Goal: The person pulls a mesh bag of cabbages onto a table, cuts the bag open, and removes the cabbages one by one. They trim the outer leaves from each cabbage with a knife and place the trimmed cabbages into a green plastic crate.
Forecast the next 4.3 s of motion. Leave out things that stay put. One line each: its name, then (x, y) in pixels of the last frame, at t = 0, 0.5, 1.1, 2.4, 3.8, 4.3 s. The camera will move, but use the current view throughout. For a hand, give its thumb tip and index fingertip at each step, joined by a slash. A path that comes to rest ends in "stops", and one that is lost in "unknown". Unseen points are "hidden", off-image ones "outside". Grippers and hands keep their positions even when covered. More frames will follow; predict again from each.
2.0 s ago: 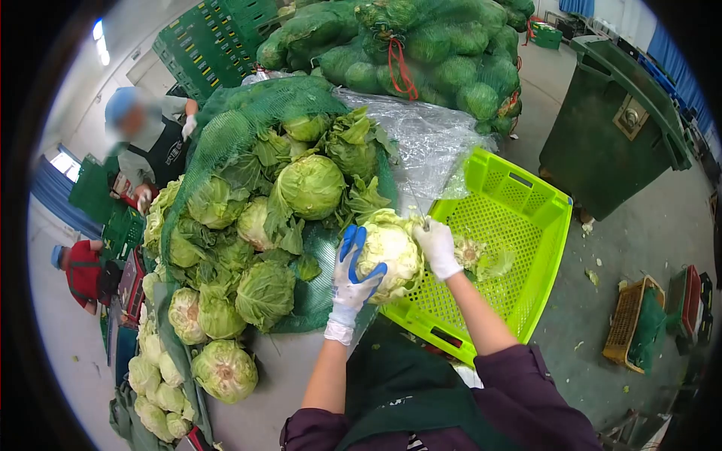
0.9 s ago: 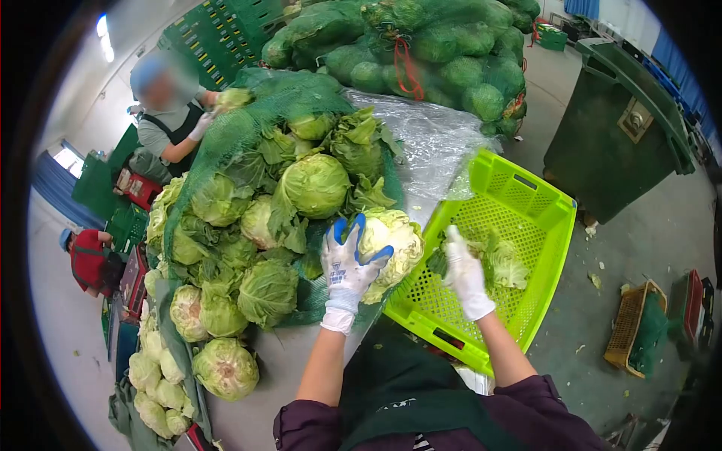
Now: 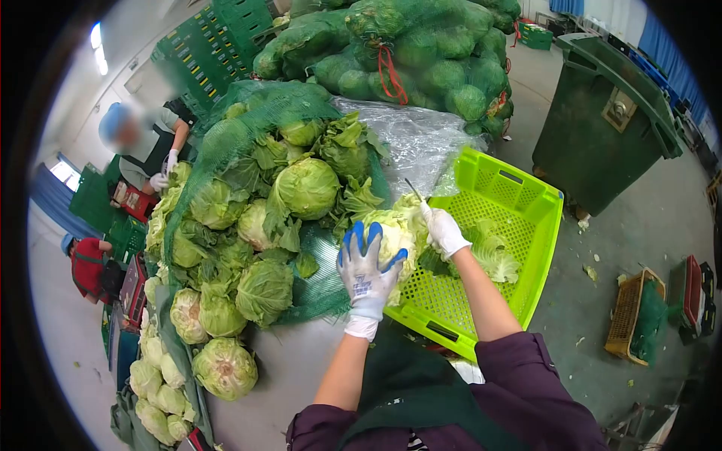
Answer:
pale green cabbage: (387, 246) (369, 253) (390, 251) (383, 230) (396, 227) (379, 233)
trimming knife: (419, 197) hidden hidden (398, 230) (420, 194) (390, 221)
left hand: (400, 255)/(377, 226) (364, 274)/(343, 245) (385, 264)/(377, 232) (390, 257)/(363, 214) (412, 240)/(381, 205) (394, 252)/(364, 216)
right hand: (418, 211)/(424, 229) (446, 223)/(473, 205) (425, 216)/(431, 219) (410, 243)/(421, 209) (411, 183)/(423, 195) (401, 228)/(411, 198)

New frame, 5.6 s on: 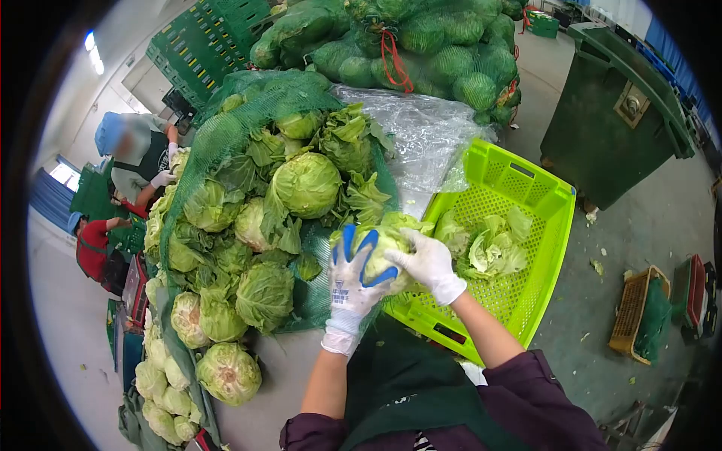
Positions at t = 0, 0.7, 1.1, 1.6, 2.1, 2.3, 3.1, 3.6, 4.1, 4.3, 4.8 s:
pale green cabbage: (381, 255) (361, 253) (368, 246) (380, 238) (360, 269) (359, 271) (357, 262) (374, 271) (375, 281) (377, 274) (358, 275)
trimming knife: hidden hidden hidden hidden (388, 240) (392, 251) (405, 230) hidden hidden hidden hidden
left hand: (390, 273)/(371, 237) (351, 262)/(323, 231) (376, 253)/(352, 220) (388, 248)/(369, 219) (360, 278)/(335, 241) (367, 273)/(337, 237) (361, 273)/(339, 225) (385, 294)/(351, 243) (388, 309)/(352, 262) (387, 302)/(353, 256) (326, 278)/(329, 253)
right hand: (386, 254)/(409, 221) (401, 273)/(419, 242) (408, 270)/(419, 239) (428, 233)/(434, 220) (382, 271)/(393, 250) (384, 271)/(399, 247) (389, 245)/(396, 248) (434, 237)/(457, 220) (437, 233)/(451, 220) (399, 270)/(410, 251) (423, 241)/(445, 215)

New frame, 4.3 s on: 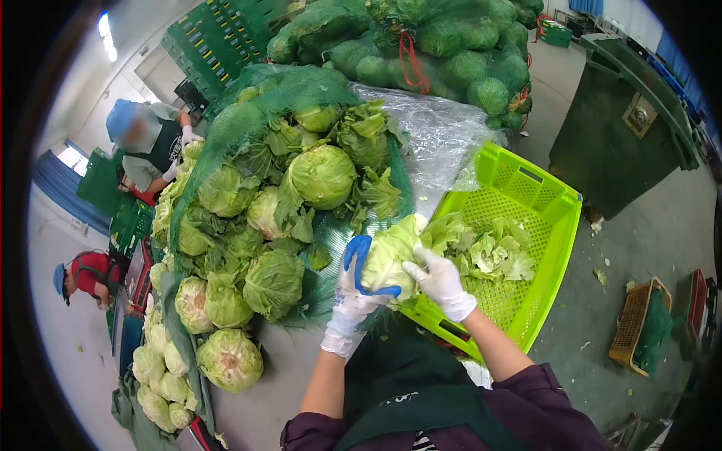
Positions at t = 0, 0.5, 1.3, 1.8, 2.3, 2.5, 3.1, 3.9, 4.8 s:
pale green cabbage: (389, 264) (371, 264) (367, 278) (387, 259) (382, 258) (375, 259) (349, 269) (336, 287) (161, 365)
trimming knife: hidden hidden (456, 200) (417, 236) (449, 215) (476, 222) (418, 224) hidden hidden
left hand: (398, 291)/(367, 245) (339, 265)/(342, 242) (335, 281)/(369, 262) (364, 288)/(357, 266) (398, 284)/(379, 232) (385, 285)/(367, 237) (332, 265)/(323, 242) (303, 296)/(327, 267) (153, 399)/(143, 372)
right hand: (410, 262)/(422, 243) (435, 235)/(456, 211) (442, 224)/(446, 230) (399, 270)/(414, 237) (437, 236)/(440, 245) (460, 242)/(468, 244) (405, 258)/(405, 260) (418, 247)/(434, 229) (491, 262)/(493, 269)

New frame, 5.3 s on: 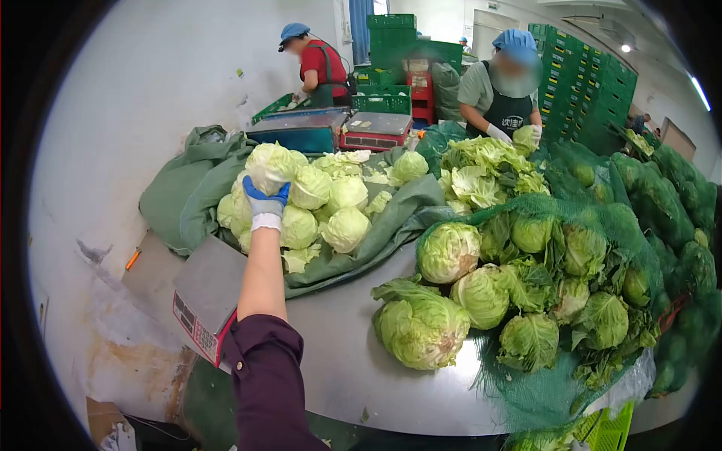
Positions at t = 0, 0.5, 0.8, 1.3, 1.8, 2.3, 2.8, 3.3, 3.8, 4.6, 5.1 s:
pale green cabbage: (272, 169) (288, 172) stops
leafy green cabbage: (528, 342) (528, 342) (528, 342) (567, 390) (576, 400) (586, 408) (586, 397) (578, 403) (563, 398) (579, 411) (569, 407)
trimming knife: hidden hidden hidden (590, 405) (588, 417) (578, 424) (585, 411) (583, 410) (585, 403) (588, 424) (586, 424)
left hand: (245, 171)/(262, 160) (307, 159)/(321, 151) (527, 307)/(530, 288) (564, 405)/(585, 373) (580, 418)/(600, 381) (590, 432)/(611, 403) (609, 397)/(610, 376) (593, 405)/(604, 382) (580, 403)/(592, 373) (594, 413)/(607, 384) (580, 414)/(591, 386)
right hand: (576, 442)/(570, 446) (570, 450)/outside (572, 450)/(572, 449) (579, 415)/(576, 410) (578, 424)/(594, 411) (567, 438)/(568, 437) (579, 419)/(579, 417) (567, 426)/(578, 417) (572, 423)/(580, 410) (584, 428)/(586, 420) (590, 428)/(584, 428)

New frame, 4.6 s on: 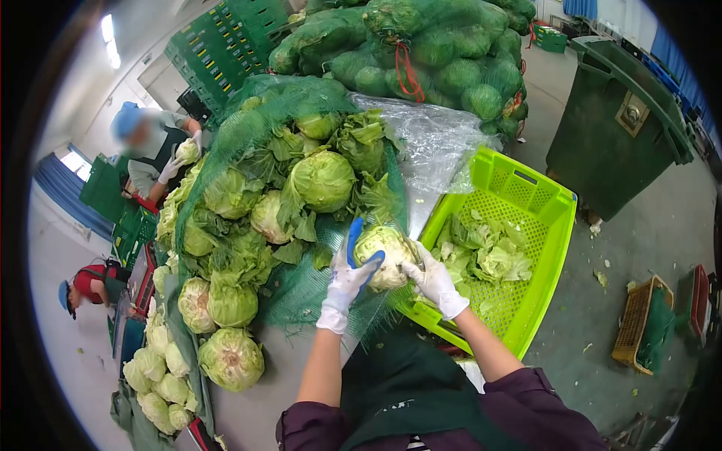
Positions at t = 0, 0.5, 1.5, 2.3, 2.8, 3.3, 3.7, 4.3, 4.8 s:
leafy green cabbage: (382, 258) (375, 262) (379, 263) (386, 250) (389, 259) (361, 255) (380, 247) (381, 248) (381, 253)
left hand: (376, 254)/(351, 225) (370, 269)/(352, 240) (367, 283)/(347, 260) (385, 249)/(365, 233) (390, 262)/(368, 241) (348, 270)/(334, 257) (387, 261)/(366, 224) (394, 262)/(365, 232) (384, 272)/(362, 234)
right hand: (402, 265)/(412, 247) (441, 236)/(445, 238) (402, 268)/(418, 248) (399, 257)/(408, 253) (416, 227)/(414, 247) (375, 271)/(401, 249) (406, 252)/(422, 229) (407, 229)/(415, 231) (415, 250)/(428, 219)

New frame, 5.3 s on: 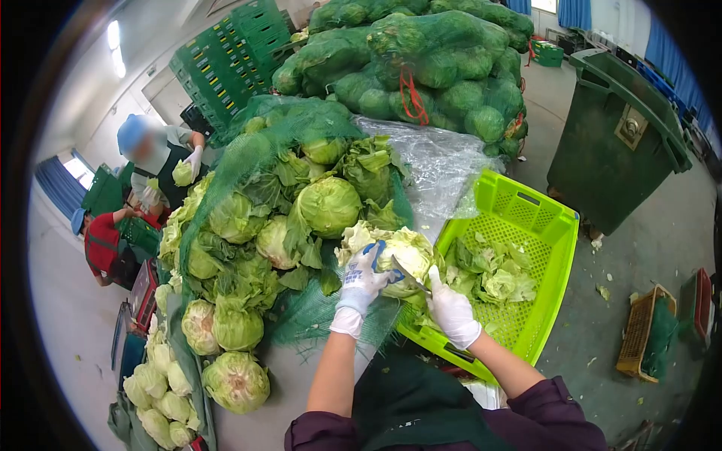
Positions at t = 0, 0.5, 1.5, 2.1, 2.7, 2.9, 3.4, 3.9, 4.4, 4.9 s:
leafy green cabbage: (403, 265) (403, 269) (403, 266) (404, 267) (404, 267) (400, 271) (398, 284) (380, 290) (381, 265) (388, 275)
trimming knife: (411, 276) (414, 276) (421, 274) (419, 276) (440, 258) (446, 252) (426, 233) (416, 242) (404, 254) hidden
left hand: (390, 275)/(377, 243) (398, 282)/(386, 248) (392, 278)/(378, 245) (397, 280)/(380, 248) (395, 282)/(377, 250) (396, 288)/(376, 251) (400, 292)/(380, 260) (370, 301)/(353, 277) (390, 289)/(367, 250) (387, 301)/(375, 261)
right hand: (431, 297)/(439, 267) (452, 229)/(459, 222) (432, 284)/(440, 260) (433, 288)/(444, 285) (452, 280)/(457, 283) (442, 268)/(451, 263) (420, 255)/(426, 253) (394, 286)/(411, 267) (402, 287)/(404, 275) (418, 267)/(439, 243)

